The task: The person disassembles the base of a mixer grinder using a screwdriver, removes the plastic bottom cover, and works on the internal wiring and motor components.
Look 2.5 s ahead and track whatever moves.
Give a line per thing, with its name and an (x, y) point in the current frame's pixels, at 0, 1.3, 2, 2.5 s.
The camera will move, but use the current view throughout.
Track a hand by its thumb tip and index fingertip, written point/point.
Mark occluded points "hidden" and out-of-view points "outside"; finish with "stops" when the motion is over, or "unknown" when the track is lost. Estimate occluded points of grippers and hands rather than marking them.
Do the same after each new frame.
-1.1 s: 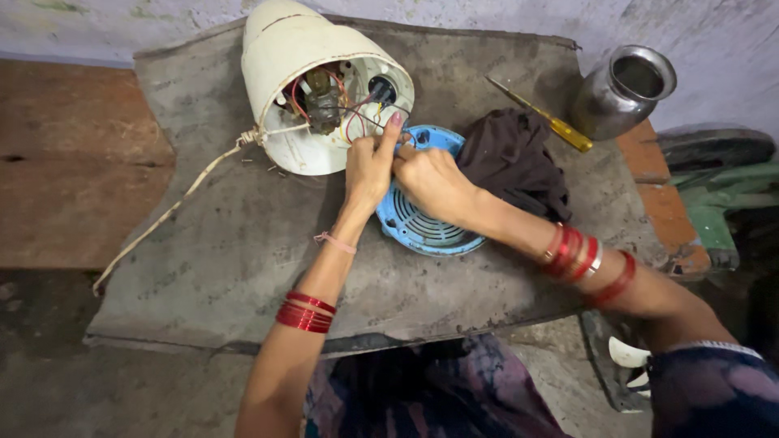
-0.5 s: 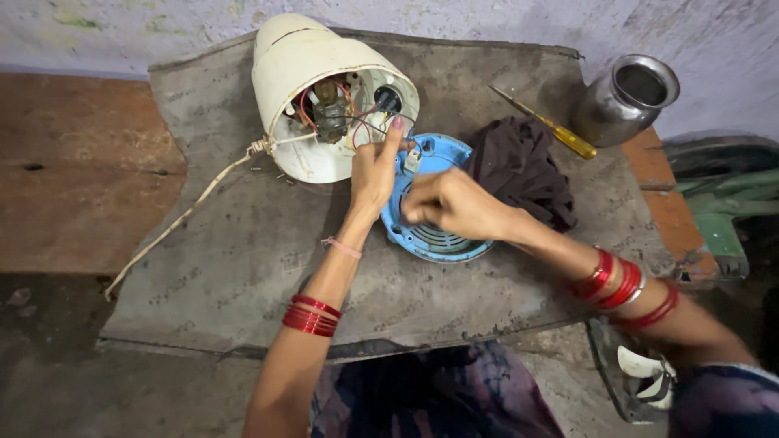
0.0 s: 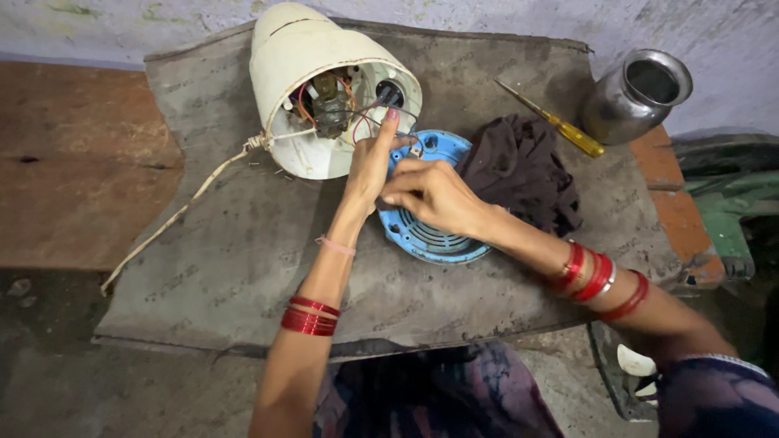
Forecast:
left hand: (388, 114)/(399, 126) (388, 117)/(411, 148) stops
right hand: (390, 203)/(385, 196) (404, 172)/(406, 163) (398, 196)/(387, 192) (400, 184)/(390, 181)

